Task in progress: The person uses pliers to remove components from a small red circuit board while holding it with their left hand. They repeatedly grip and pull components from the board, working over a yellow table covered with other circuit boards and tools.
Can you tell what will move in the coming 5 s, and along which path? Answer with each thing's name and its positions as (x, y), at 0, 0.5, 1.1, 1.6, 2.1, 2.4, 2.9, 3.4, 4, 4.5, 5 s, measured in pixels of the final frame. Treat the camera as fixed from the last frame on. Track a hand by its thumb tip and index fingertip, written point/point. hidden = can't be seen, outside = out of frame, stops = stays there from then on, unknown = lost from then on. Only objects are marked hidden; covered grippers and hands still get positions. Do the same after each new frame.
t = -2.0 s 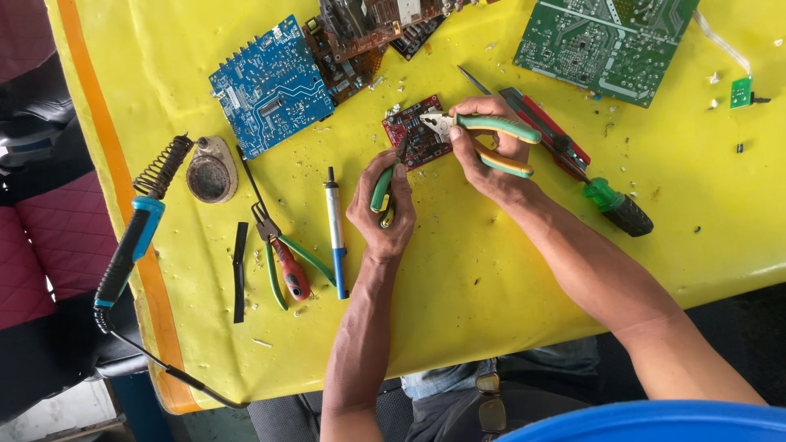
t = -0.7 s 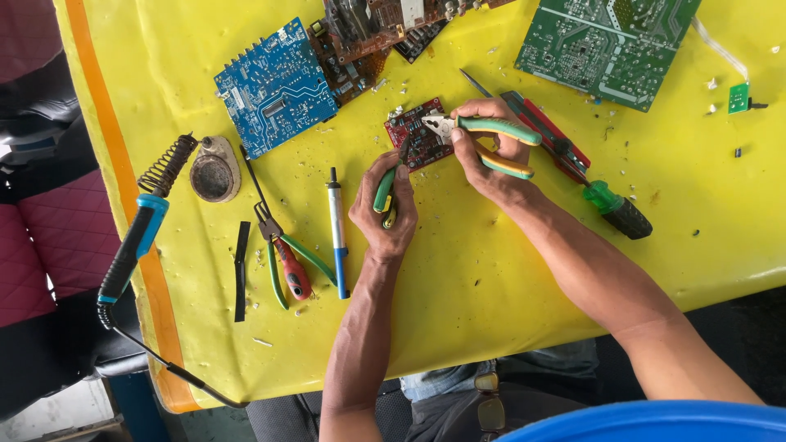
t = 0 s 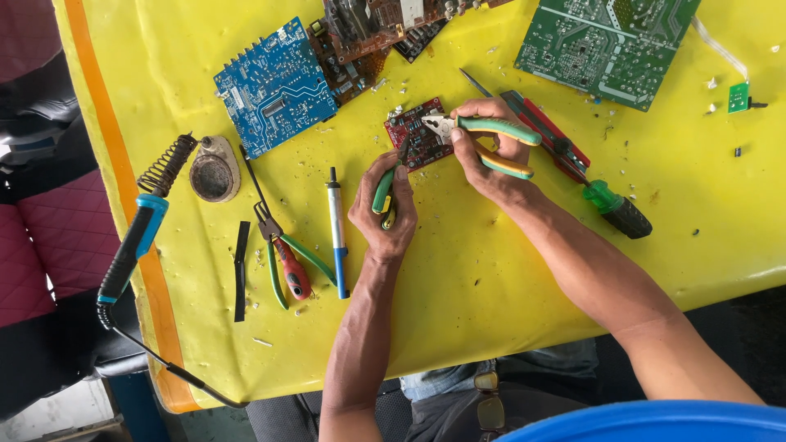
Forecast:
small green-handled pliers with dark jaws: (391, 185) (392, 185) (391, 187) (392, 186) (393, 186) (393, 187) (396, 189) (398, 190) (400, 189) (405, 188) (408, 184)
left hand: (401, 170)/(397, 158) (403, 170)/(399, 158) (401, 172)/(397, 160) (402, 171)/(398, 159) (402, 170)/(398, 160) (402, 171)/(398, 161) (407, 175)/(403, 164) (410, 175)/(406, 165) (411, 174)/(408, 164) (416, 173)/(411, 161) (418, 169)/(416, 158)

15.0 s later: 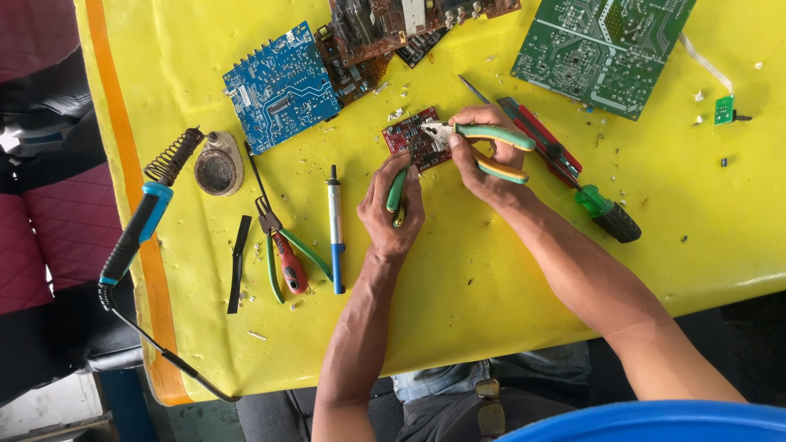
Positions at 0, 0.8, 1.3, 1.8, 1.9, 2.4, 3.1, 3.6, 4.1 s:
left hand: (414, 171)/(410, 159) (414, 171)/(410, 159) (413, 172)/(409, 160) (412, 170)/(408, 160) (412, 170)/(408, 159) (409, 171)/(406, 160) (411, 171)/(407, 160) (413, 171)/(409, 158) (396, 172)/(393, 161)

